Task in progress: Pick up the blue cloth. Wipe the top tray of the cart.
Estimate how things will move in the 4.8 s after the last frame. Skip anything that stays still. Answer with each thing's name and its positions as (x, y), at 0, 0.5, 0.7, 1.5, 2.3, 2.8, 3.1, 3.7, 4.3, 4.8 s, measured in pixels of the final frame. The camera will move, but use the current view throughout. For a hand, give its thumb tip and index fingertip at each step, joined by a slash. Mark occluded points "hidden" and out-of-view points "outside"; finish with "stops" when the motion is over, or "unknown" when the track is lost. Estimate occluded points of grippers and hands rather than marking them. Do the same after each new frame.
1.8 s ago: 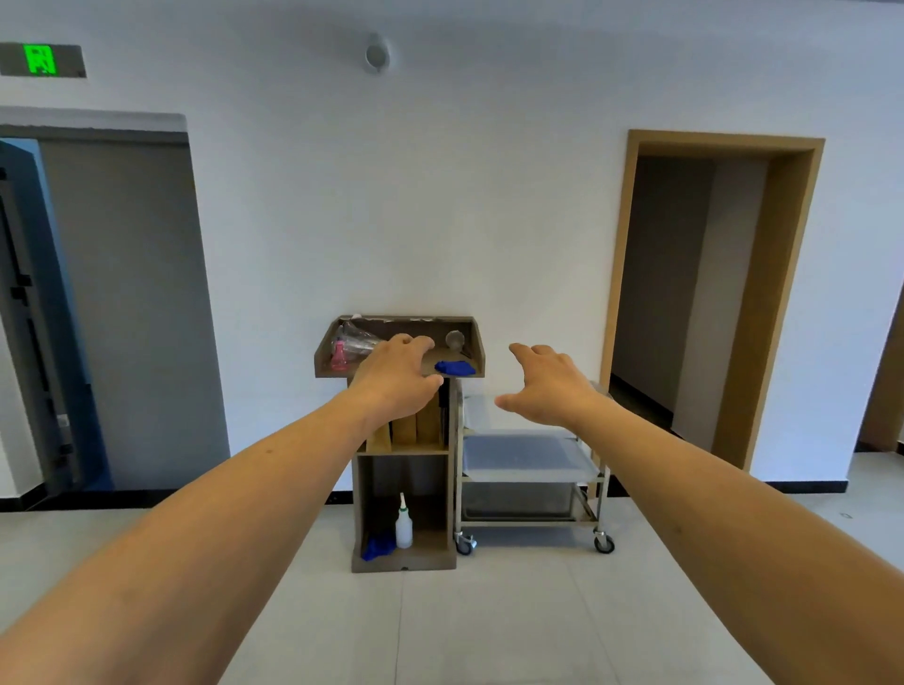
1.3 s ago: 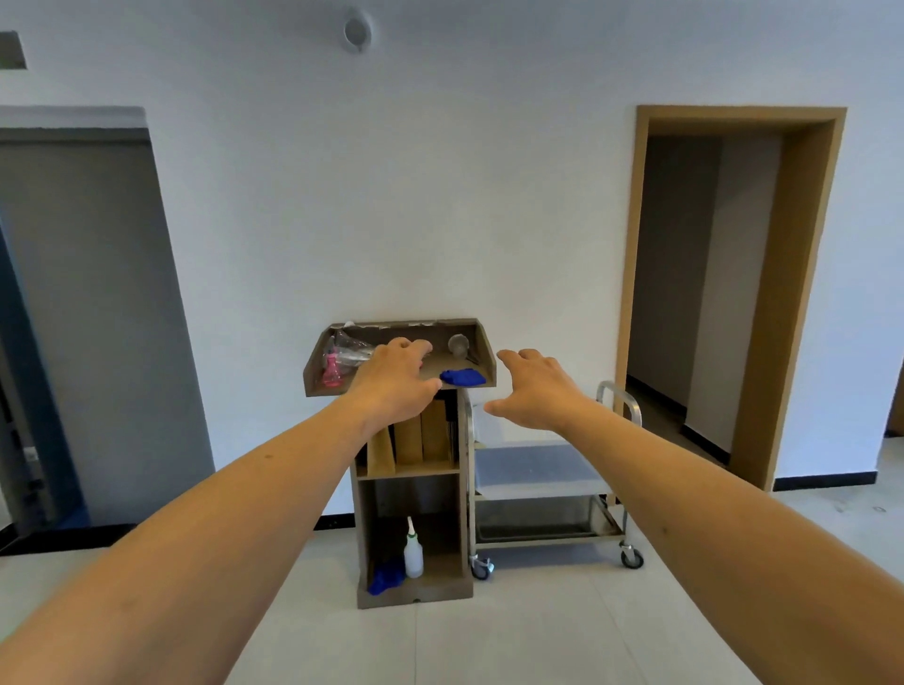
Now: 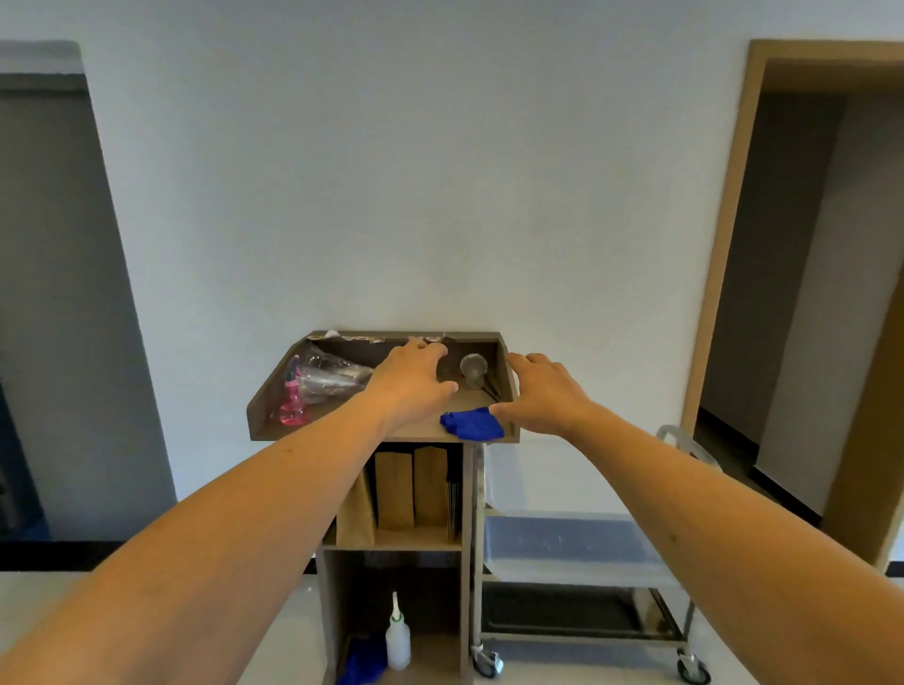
blue cloth: (472, 424) (472, 424) (472, 424) (472, 424) (472, 424) (469, 421) (470, 419) (506, 363) (621, 390) (635, 407)
left hand: (456, 380)/(446, 342) (457, 355)/(451, 328) (450, 334)/(445, 314) (463, 322)/(457, 310) (448, 369)/(440, 362) (449, 378)/(441, 369) (450, 369)/(443, 360) (476, 329)/(471, 321) (588, 349)/(578, 341) (595, 384)/(587, 378)
right hand: (490, 407)/(502, 355) (483, 378)/(497, 341) (470, 355)/(487, 326) (474, 334)/(485, 311) (452, 389)/(463, 376) (449, 421)/(457, 421) (449, 416)/(460, 418) (484, 355)/(496, 357) (595, 380)/(609, 383) (610, 399)/(624, 401)

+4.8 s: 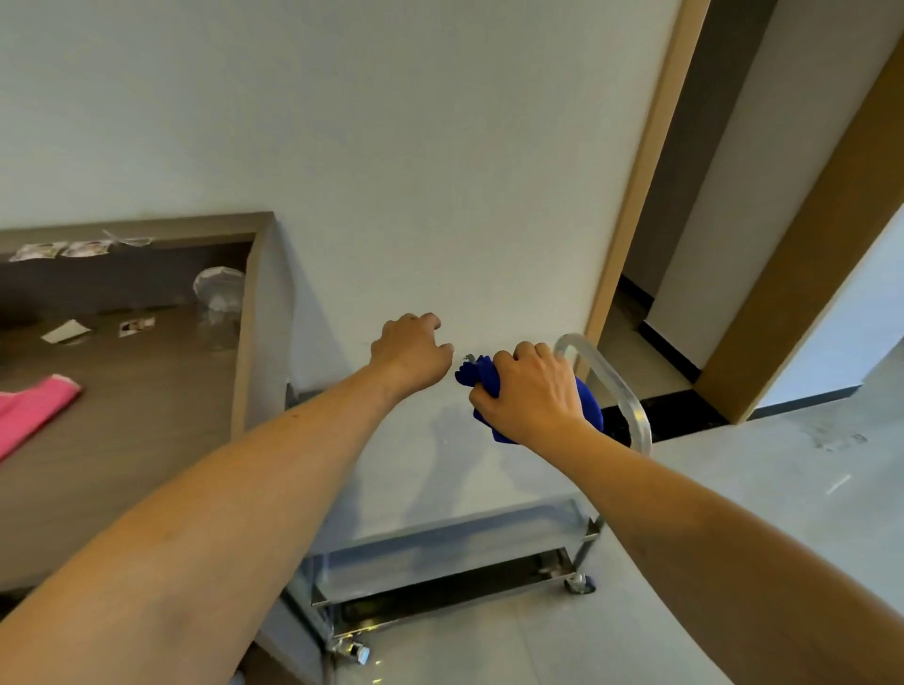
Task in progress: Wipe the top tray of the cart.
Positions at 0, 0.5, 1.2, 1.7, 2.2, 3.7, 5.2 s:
blue cloth: (528, 400) (468, 404) (383, 467) (355, 469) (342, 419) (393, 418) (445, 432)
left hand: (449, 343)/(435, 321) (405, 391)/(392, 380) (341, 494)/(322, 491) (317, 496)/(305, 487) (324, 479)/(308, 469) (357, 454)/(336, 453) (408, 437)/(404, 426)
right hand: (477, 382)/(505, 381) (431, 400)/(452, 399) (365, 485)/(371, 476) (344, 515)/(327, 496) (321, 445)/(322, 425) (373, 441)/(380, 422) (422, 457)/(430, 436)

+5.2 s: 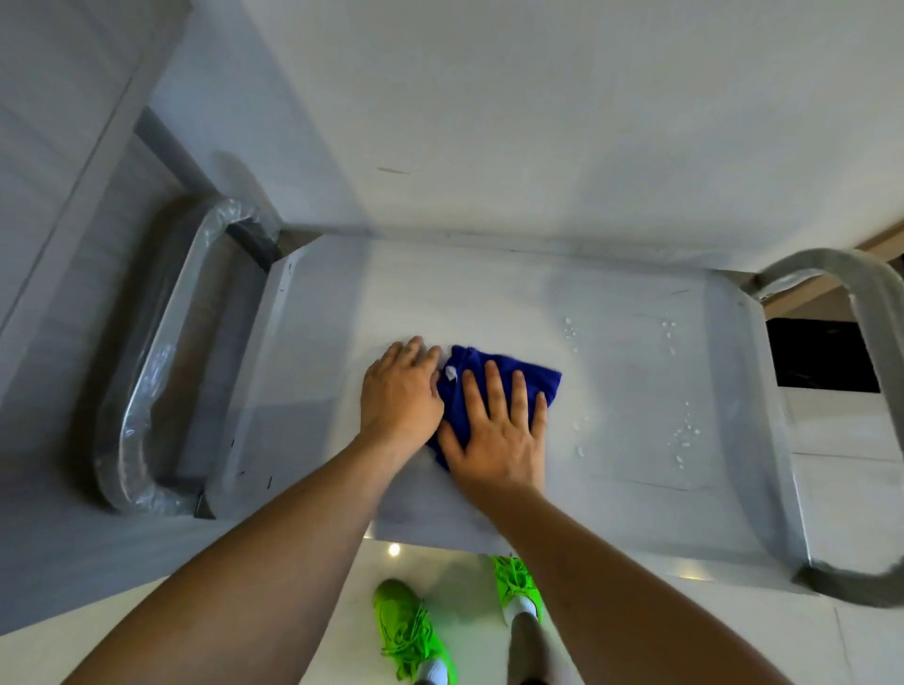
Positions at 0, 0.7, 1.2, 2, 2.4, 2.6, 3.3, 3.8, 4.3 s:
blue cloth: (493, 398) (511, 298) (535, 459) (628, 348) (653, 307) (679, 350) (719, 515) (721, 346) (725, 339)
left hand: (432, 371)/(433, 342) (450, 369)/(430, 349) (457, 375)/(435, 345) (565, 361)/(560, 324) (606, 360)/(581, 317) (605, 365)/(584, 320) (653, 410)/(626, 359) (636, 380)/(623, 360) (636, 381)/(622, 358)
right hand: (443, 420)/(471, 376) (470, 313)/(493, 277) (486, 476)/(513, 427) (582, 357)/(606, 320) (609, 313)/(634, 282) (633, 352)/(664, 321) (669, 506)/(708, 480) (677, 342)/(712, 318) (681, 336)/(713, 312)

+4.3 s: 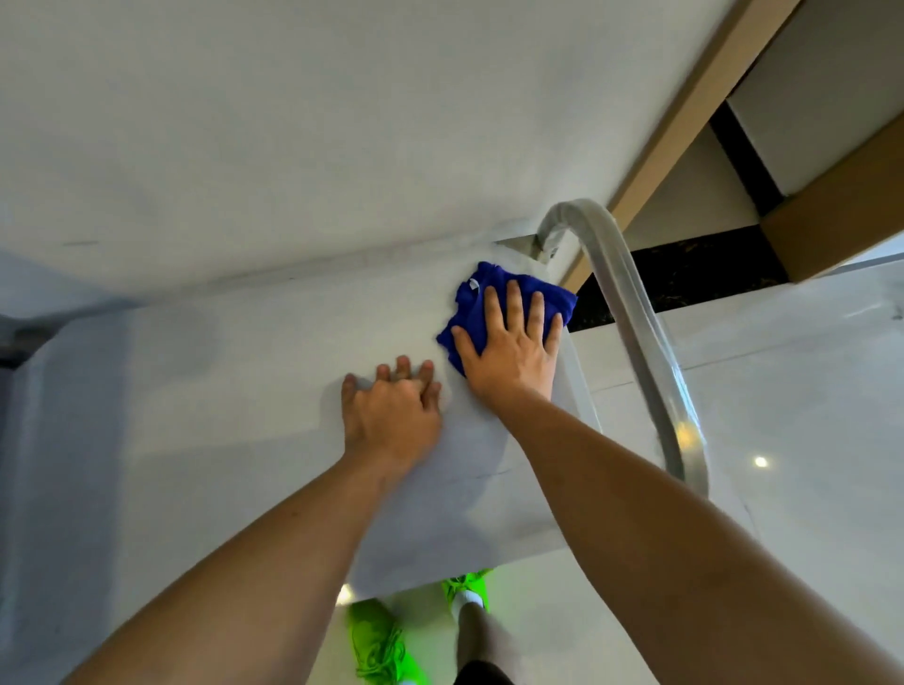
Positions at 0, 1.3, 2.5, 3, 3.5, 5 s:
blue cloth: (506, 315) (86, 508) (510, 334) (275, 322) (63, 412) (510, 554)
left hand: (429, 383)/(423, 359) (6, 581)/outside (400, 378)/(380, 334) (208, 398)/(180, 383) (32, 517)/(22, 511) outside/(315, 617)
right hand: (460, 326)/(494, 290) (31, 569)/(35, 494) (461, 332)/(507, 303) (220, 353)/(256, 303) (2, 471)/(26, 407) (504, 592)/(483, 528)

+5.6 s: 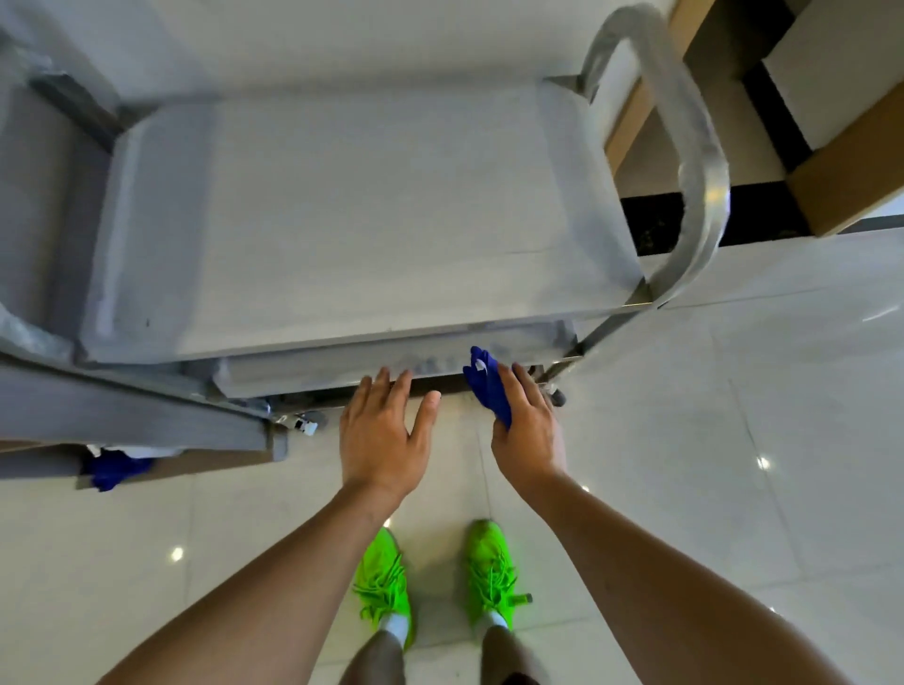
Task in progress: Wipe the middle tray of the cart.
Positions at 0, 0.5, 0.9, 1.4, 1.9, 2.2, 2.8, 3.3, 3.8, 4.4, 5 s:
blue cloth: (489, 386) (350, 403) (287, 360) (287, 358) (293, 336) (295, 308) (280, 244) (292, 292) (340, 348) (356, 259) (357, 258)
left hand: (431, 395)/(406, 370) (305, 438)/(286, 425) (260, 402)/(244, 388) (249, 369)/(230, 347) (243, 341)/(223, 320) (241, 316)/(219, 294) (253, 319)/(238, 296) (240, 318)/(231, 301) (293, 314)/(278, 287) (299, 299)/(299, 290) (300, 301)/(299, 291)
right hand: (503, 420)/(505, 364) (364, 421)/(353, 376) (280, 374)/(282, 334) (260, 380)/(251, 345) (256, 349)/(257, 311) (257, 317)/(265, 280) (244, 252)/(254, 220) (256, 301)/(264, 267) (308, 351)/(322, 315) (322, 260)/(340, 229) (324, 260)/(342, 230)

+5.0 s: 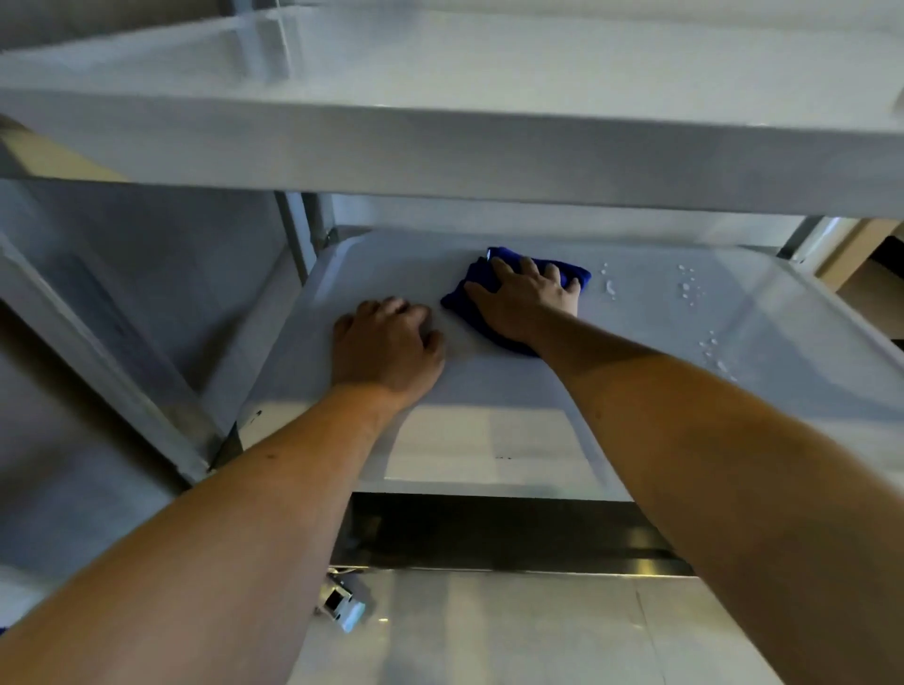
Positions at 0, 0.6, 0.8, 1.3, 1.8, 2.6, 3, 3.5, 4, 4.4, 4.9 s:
blue cloth: (516, 295) (608, 420) (632, 407) (623, 302) (629, 302) (751, 406) (722, 318) (710, 290) (860, 412) (882, 414) (782, 307)
left hand: (431, 328)/(425, 322) (507, 342)/(489, 323) (555, 349)/(546, 307) (565, 348)/(540, 323) (553, 348)/(533, 333) (660, 348)/(628, 304) (659, 339)/(642, 315) (661, 339)/(644, 314) (684, 352)/(670, 326) (760, 358)/(743, 326) (697, 320)/(672, 291)
right hand: (471, 284)/(496, 257) (557, 395)/(585, 352) (582, 381)/(610, 342) (579, 286)/(601, 263) (587, 285)/(608, 263) (703, 377)/(730, 343) (683, 298)/(703, 281) (675, 272)/(697, 261) (810, 376)/(840, 351) (829, 377)/(863, 354) (739, 284)/(765, 272)

